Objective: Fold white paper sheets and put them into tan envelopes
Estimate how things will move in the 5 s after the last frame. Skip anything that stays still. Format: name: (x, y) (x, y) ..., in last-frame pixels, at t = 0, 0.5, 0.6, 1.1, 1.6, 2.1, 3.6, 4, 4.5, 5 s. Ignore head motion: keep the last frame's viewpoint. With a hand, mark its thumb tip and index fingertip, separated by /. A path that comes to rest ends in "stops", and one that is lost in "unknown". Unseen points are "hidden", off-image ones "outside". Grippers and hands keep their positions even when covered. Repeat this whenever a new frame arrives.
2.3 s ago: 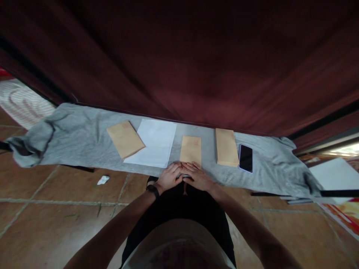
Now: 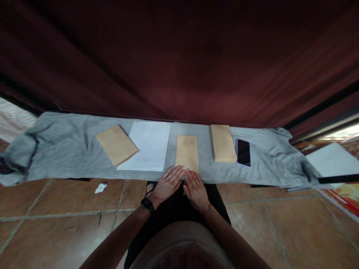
left hand: (180, 182)/(186, 172) (178, 183)/(183, 170) (180, 183)/(183, 170) (191, 188)/(194, 173) (181, 188)/(183, 173) (176, 186)/(183, 173) (190, 163)/(191, 153) (191, 147)/(192, 139) (196, 160)/(201, 152) (198, 176)/(201, 164)
right hand: (185, 186)/(184, 173) (195, 184)/(192, 173) (195, 184)/(192, 173) (194, 184)/(193, 174) (197, 184)/(195, 173) (185, 187)/(183, 175) (198, 186)/(194, 174) stops

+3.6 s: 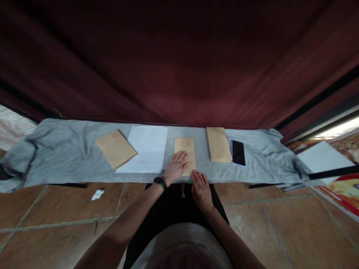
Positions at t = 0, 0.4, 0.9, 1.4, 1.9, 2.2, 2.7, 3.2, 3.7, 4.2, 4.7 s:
tan paper envelope: (185, 156) (184, 155) (184, 156) (185, 156) (184, 156) (184, 156) (185, 157) (185, 156) (185, 155) (192, 151) (188, 153)
left hand: (187, 164)/(188, 155) (188, 149)/(189, 142) (193, 161)/(197, 154) (196, 177)/(198, 165) (193, 184)/(195, 169) (185, 186)/(187, 170) (177, 180)/(180, 171) (177, 173)/(176, 160) (181, 172)/(180, 162) (187, 169)/(185, 163) (186, 168)/(184, 164)
right hand: (195, 186)/(191, 174) (197, 187)/(191, 174) (197, 186)/(191, 174) (197, 186)/(190, 175) (196, 185)/(191, 174) (195, 184)/(191, 174) (187, 185)/(184, 174) (188, 185)/(183, 174) (186, 178)/(185, 167) (200, 163)/(194, 164) (191, 172)/(189, 173)

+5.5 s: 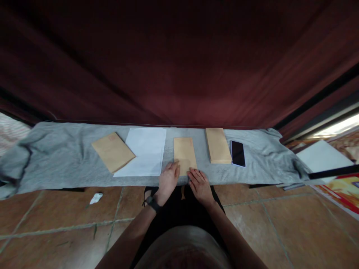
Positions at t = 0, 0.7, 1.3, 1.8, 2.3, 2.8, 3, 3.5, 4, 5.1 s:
left hand: (179, 169)/(180, 163) (190, 149)/(190, 141) (192, 153)/(196, 146) (193, 159)/(197, 151) (194, 167)/(198, 159) (194, 177)/(199, 167) (194, 183)/(199, 171) (194, 169)/(195, 158) (193, 154)/(193, 145) (193, 162)/(194, 152)

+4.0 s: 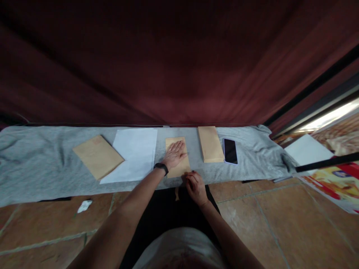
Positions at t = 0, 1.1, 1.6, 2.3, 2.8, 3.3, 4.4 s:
left hand: (186, 155)/(185, 145) (186, 162)/(187, 153) (185, 179)/(189, 168) (174, 181)/(183, 174) (176, 181)/(180, 180) (176, 183)/(180, 173) (179, 191)/(184, 175)
right hand: (188, 182)/(184, 179) (189, 182)/(184, 179) (189, 182)/(183, 179) (196, 169)/(190, 166) (195, 171)/(190, 169) (183, 162)/(180, 155) (176, 147)/(177, 138)

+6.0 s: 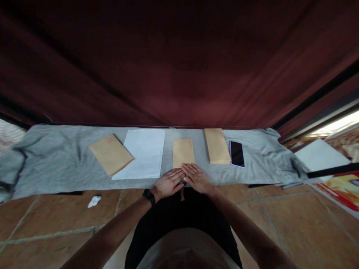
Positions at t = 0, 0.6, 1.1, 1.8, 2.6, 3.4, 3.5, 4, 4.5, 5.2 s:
left hand: (183, 185)/(186, 175) (187, 178)/(189, 168) (192, 162)/(192, 152) (193, 167)/(195, 157) (187, 181)/(193, 169) (186, 186)/(188, 170) (185, 186)/(187, 171) (181, 189)/(185, 174) (181, 190)/(185, 177) (179, 189)/(182, 177)
right hand: (184, 179)/(181, 168) (192, 186)/(189, 174) (194, 184)/(189, 174) (197, 183)/(191, 176) (188, 184)/(186, 172) (195, 185)/(193, 174) (194, 185)/(193, 174) (185, 186)/(184, 175) (190, 186)/(188, 175) (194, 185)/(191, 174)

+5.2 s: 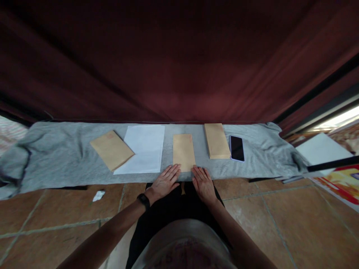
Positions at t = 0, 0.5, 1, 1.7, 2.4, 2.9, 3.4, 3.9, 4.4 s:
tan paper envelope: (183, 152) (183, 152) (183, 153) (184, 152) (183, 151) (184, 153) (181, 152) (182, 152) (190, 164)
left hand: (178, 183)/(181, 171) (177, 183)/(182, 172) (173, 184)/(177, 172) (183, 184)/(183, 170) (179, 184)/(179, 170) (179, 181)/(178, 169) (181, 170)/(180, 168) (178, 170)/(177, 170) (182, 179)/(182, 178)
right hand: (193, 179)/(191, 169) (187, 180)/(185, 170) (194, 179)/(191, 169) (196, 176)/(193, 169) (191, 165)/(191, 168) (190, 168)/(192, 169) (191, 170)/(191, 170) (194, 168)/(195, 169) (200, 151)/(200, 153)

